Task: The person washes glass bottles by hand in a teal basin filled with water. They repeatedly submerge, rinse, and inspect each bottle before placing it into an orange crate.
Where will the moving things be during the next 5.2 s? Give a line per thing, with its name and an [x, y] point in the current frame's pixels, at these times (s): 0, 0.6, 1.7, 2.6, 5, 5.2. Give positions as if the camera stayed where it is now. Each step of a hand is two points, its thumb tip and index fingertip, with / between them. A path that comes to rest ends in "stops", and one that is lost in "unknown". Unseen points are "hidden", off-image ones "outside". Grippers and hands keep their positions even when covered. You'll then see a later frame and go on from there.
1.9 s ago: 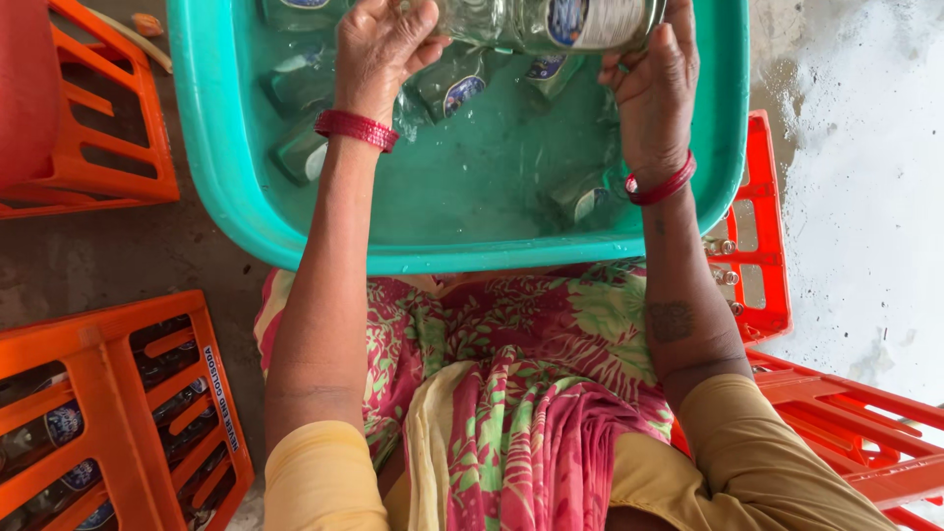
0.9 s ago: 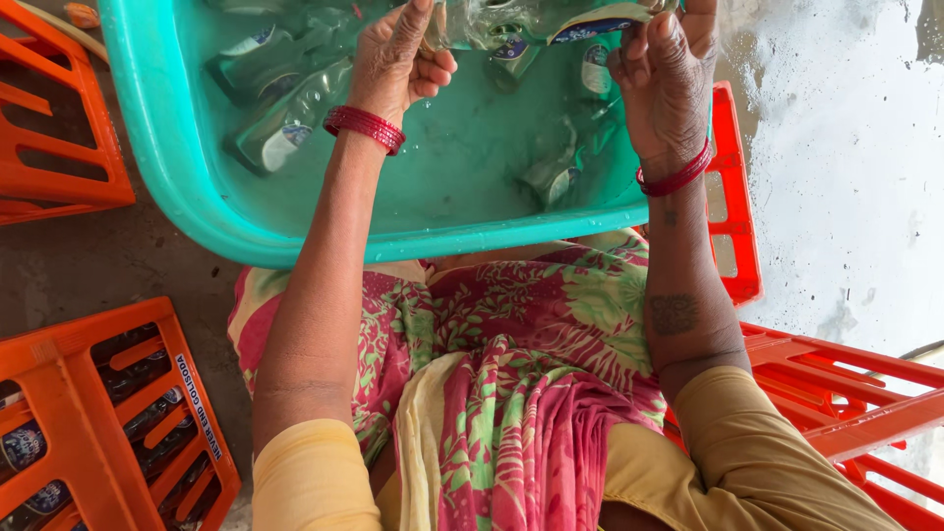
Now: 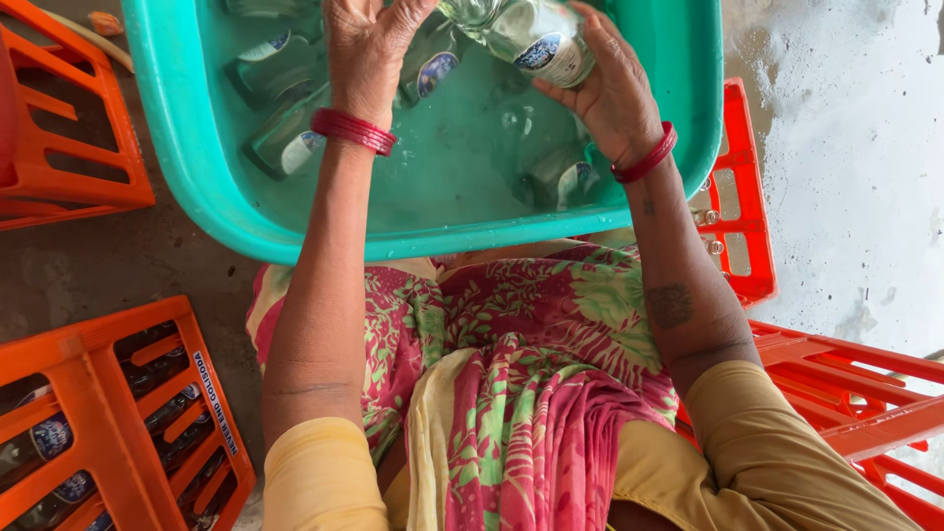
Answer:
clear glass bottle with blue label: [519, 30] [545, 11] [556, 11] [514, 18] [495, 22] [463, 83]
right hand: [606, 24]/[572, 2] [635, 8]/outside [637, 27]/outside [609, 17]/outside outside [522, 84]/[518, 64]

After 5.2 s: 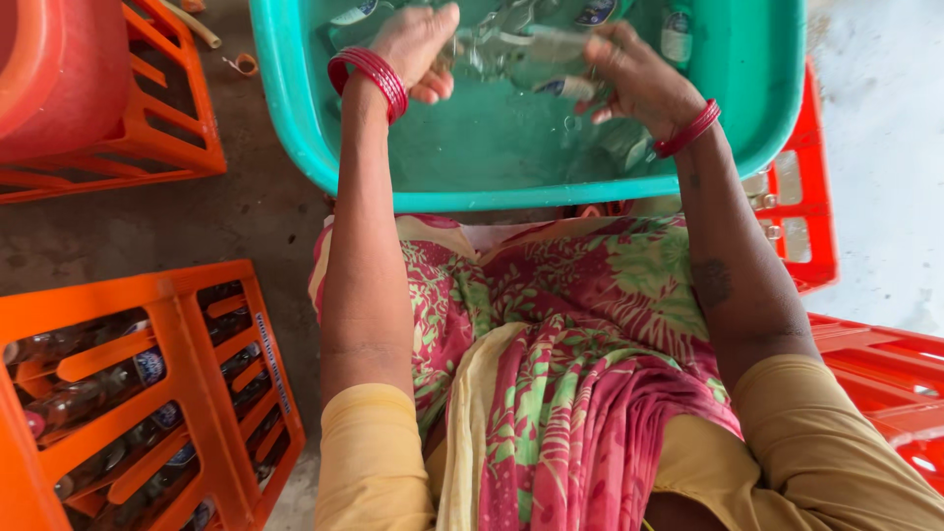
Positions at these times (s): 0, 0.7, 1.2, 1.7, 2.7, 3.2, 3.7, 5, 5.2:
clear glass bottle with blue label: [528, 56] [506, 127] [499, 131] [497, 130] [496, 128] [520, 45] [512, 24] outside outside
left hand: [448, 6]/[454, 37] [452, 123]/[468, 108] [436, 128]/[456, 104] [438, 131]/[455, 99] [442, 126]/[459, 96] [426, 35]/[435, 15] outside outside outside
right hand: [589, 55]/[583, 38] [546, 169]/[550, 116] [543, 176]/[547, 128] [543, 175]/[543, 130] [539, 171]/[542, 126] [566, 58]/[564, 13] [610, 27]/[585, 20] [651, 39]/outside [671, 27]/outside

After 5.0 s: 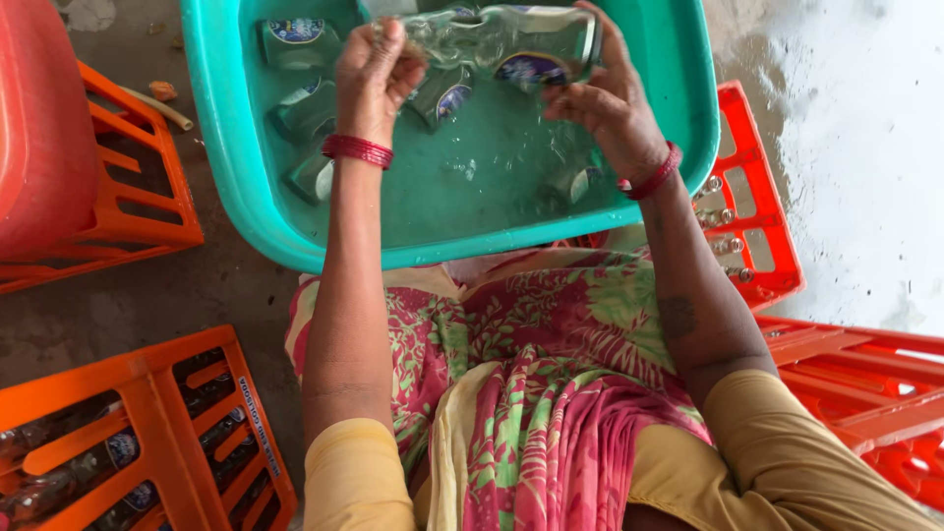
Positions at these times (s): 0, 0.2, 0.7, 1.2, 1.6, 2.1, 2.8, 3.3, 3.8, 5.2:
clear glass bottle with blue label: [501, 44] [512, 38] [529, 40] [559, 41] [590, 32] [575, 45] [735, 232] [815, 325] [804, 484] hidden
left hand: [385, 26]/[391, 35] [404, 29]/[414, 32] [419, 37]/[429, 46] [450, 48]/[462, 60] [471, 67]/[507, 70] [478, 74]/[518, 63] [413, 159]/[415, 137] [359, 150]/[360, 136] [292, 62]/[296, 39] [431, 115]/[405, 47]
right hand: [573, 89]/[585, 11] [591, 77]/outside [619, 75]/[641, 4] [657, 46]/outside [583, 72]/[574, 6] [527, 83]/[523, 29] [764, 321]/[783, 304] [830, 489]/[858, 475] outside/[842, 514] [501, 169]/[459, 140]

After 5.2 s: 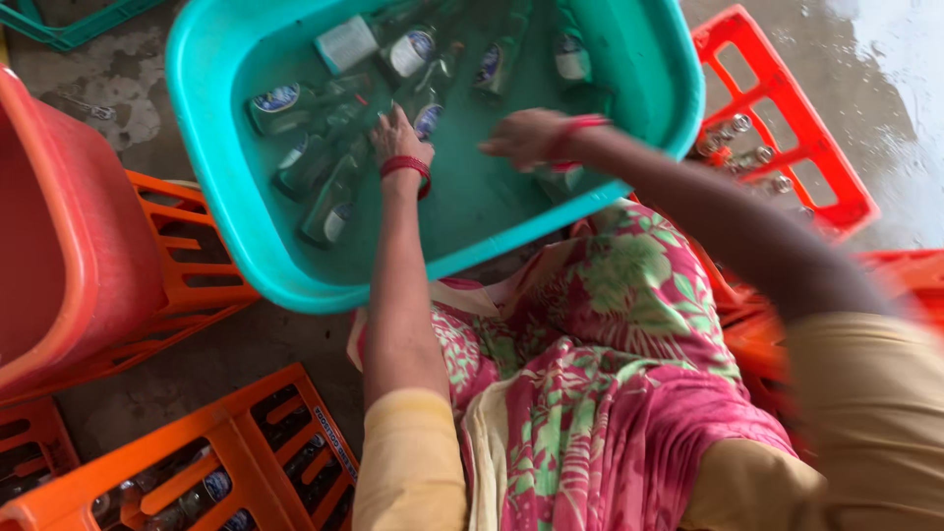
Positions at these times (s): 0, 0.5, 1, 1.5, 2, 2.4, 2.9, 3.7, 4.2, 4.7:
clear glass bottle with blue label: [429, 103] [450, 112] [415, 128] [403, 127] [451, 162] [457, 97] [436, 79] [482, 40] [500, 25] [511, 57]
left hand: [429, 132]/[389, 77] [417, 128]/[387, 112] [372, 80]/[374, 59] [354, 84]/[382, 59] [421, 126]/[409, 129] [386, 77]/[373, 76] [361, 74]/[357, 61] [403, 62]/[401, 46] [426, 58]/[430, 49] [435, 54]/[443, 57]
right hand: [502, 167]/[457, 150] [427, 97]/[452, 81] [461, 134]/[444, 108] [444, 194]/[418, 152] [495, 204]/[478, 154] [501, 65]/[498, 57] [516, 65]/[507, 53] [569, 45]/outside outside [584, 2]/[567, 5]

